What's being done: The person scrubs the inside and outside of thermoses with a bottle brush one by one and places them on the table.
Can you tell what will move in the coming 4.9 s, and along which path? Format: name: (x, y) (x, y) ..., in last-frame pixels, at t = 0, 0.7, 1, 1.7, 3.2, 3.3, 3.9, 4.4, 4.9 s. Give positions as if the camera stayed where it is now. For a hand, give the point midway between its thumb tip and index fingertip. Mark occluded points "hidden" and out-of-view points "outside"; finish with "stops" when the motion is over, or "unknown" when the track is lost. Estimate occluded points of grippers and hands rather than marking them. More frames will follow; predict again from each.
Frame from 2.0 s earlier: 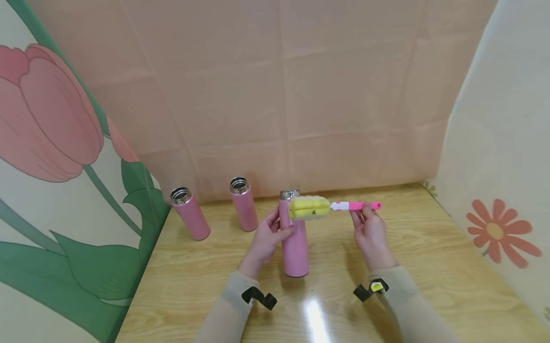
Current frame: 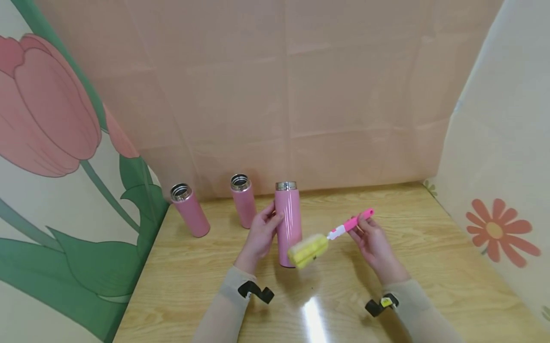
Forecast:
bottle brush with yellow sponge and pink handle: (333, 235) (335, 219) (333, 212) (333, 209) (333, 214) (332, 217) (332, 237) (334, 236) (336, 216)
right hand: (368, 216) (374, 215) (372, 210) (375, 206) (374, 205) (373, 207) (370, 219) (372, 219) (375, 211)

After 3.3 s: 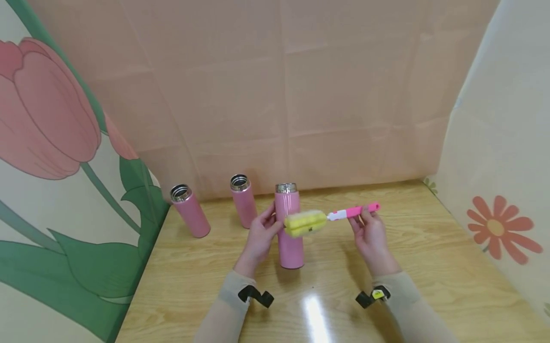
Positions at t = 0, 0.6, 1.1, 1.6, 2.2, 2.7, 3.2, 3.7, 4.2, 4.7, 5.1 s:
bottle brush with yellow sponge and pink handle: (333, 216) (333, 236) (335, 235) (336, 216) (332, 214) (335, 207) (336, 206) (333, 212) (332, 226) (331, 236) (331, 240)
right hand: (373, 205) (370, 218) (372, 218) (376, 210) (374, 208) (377, 205) (378, 204) (374, 206) (371, 214) (369, 217) (368, 219)

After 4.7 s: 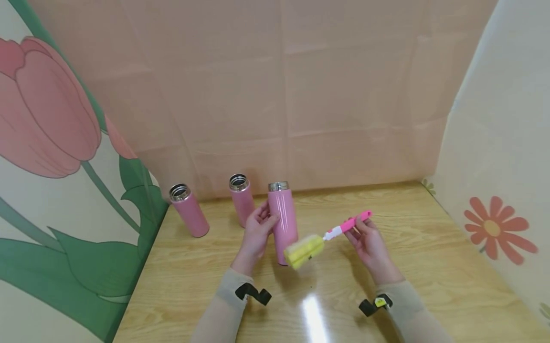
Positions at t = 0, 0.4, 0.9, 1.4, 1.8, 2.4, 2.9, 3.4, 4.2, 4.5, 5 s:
pink thermos: (284, 224) (283, 224) (288, 231) (290, 235) (292, 236) (287, 233) (288, 236) (288, 238) stops
bottle brush with yellow sponge and pink handle: (329, 235) (329, 240) (332, 228) (332, 217) (331, 214) (328, 213) (330, 218) (333, 230) (331, 240) (332, 227) (335, 208)
left hand: (286, 207) (286, 206) (291, 213) (293, 214) (297, 218) (291, 217) (290, 219) (294, 219) stops
right hand: (367, 217) (365, 220) (371, 215) (371, 211) (370, 209) (369, 204) (371, 205) (373, 208) (361, 210) (367, 202) (378, 195)

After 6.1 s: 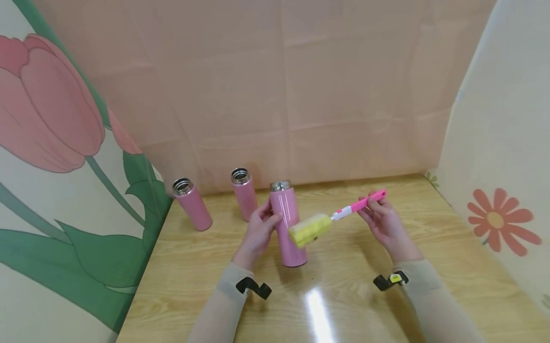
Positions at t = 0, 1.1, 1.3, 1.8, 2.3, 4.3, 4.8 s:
pink thermos: (288, 224) (285, 201) (284, 201) (286, 204) (285, 203) (317, 193) (320, 193)
bottle brush with yellow sponge and pink handle: (339, 215) (333, 229) (334, 230) (333, 232) (335, 233) hidden (383, 223)
left hand: (291, 204) (285, 183) (285, 184) (286, 187) (285, 187) (324, 185) (326, 185)
right hand: (380, 198) (371, 215) stops

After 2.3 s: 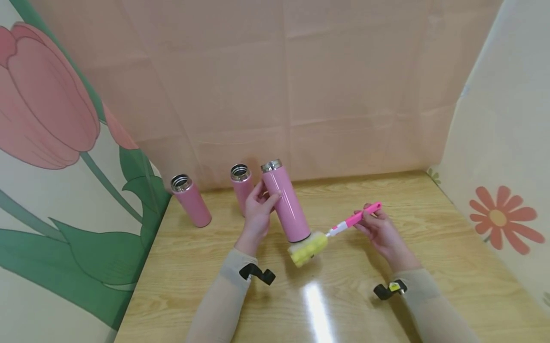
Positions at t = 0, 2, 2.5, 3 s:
pink thermos: (286, 201) (318, 191) stops
bottle brush with yellow sponge and pink handle: (336, 231) hidden (385, 221) (380, 215)
left hand: (286, 184) (325, 182) (327, 182) (306, 190)

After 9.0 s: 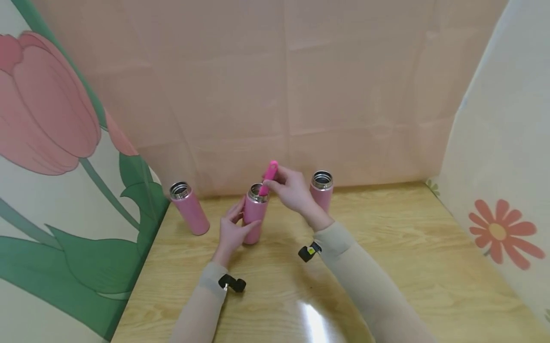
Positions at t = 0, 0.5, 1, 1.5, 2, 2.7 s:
pink thermos: (254, 214) (258, 219) (265, 226) (267, 227) (267, 228) (271, 230)
bottle brush with yellow sponge and pink handle: (261, 197) (274, 209) (298, 212) (308, 214) (317, 213) (286, 226)
left hand: (262, 208) (268, 221) (274, 229) (276, 231) (275, 232) (278, 235)
right hand: (273, 181) (300, 190) (333, 198) (345, 202) (355, 200) (319, 218)

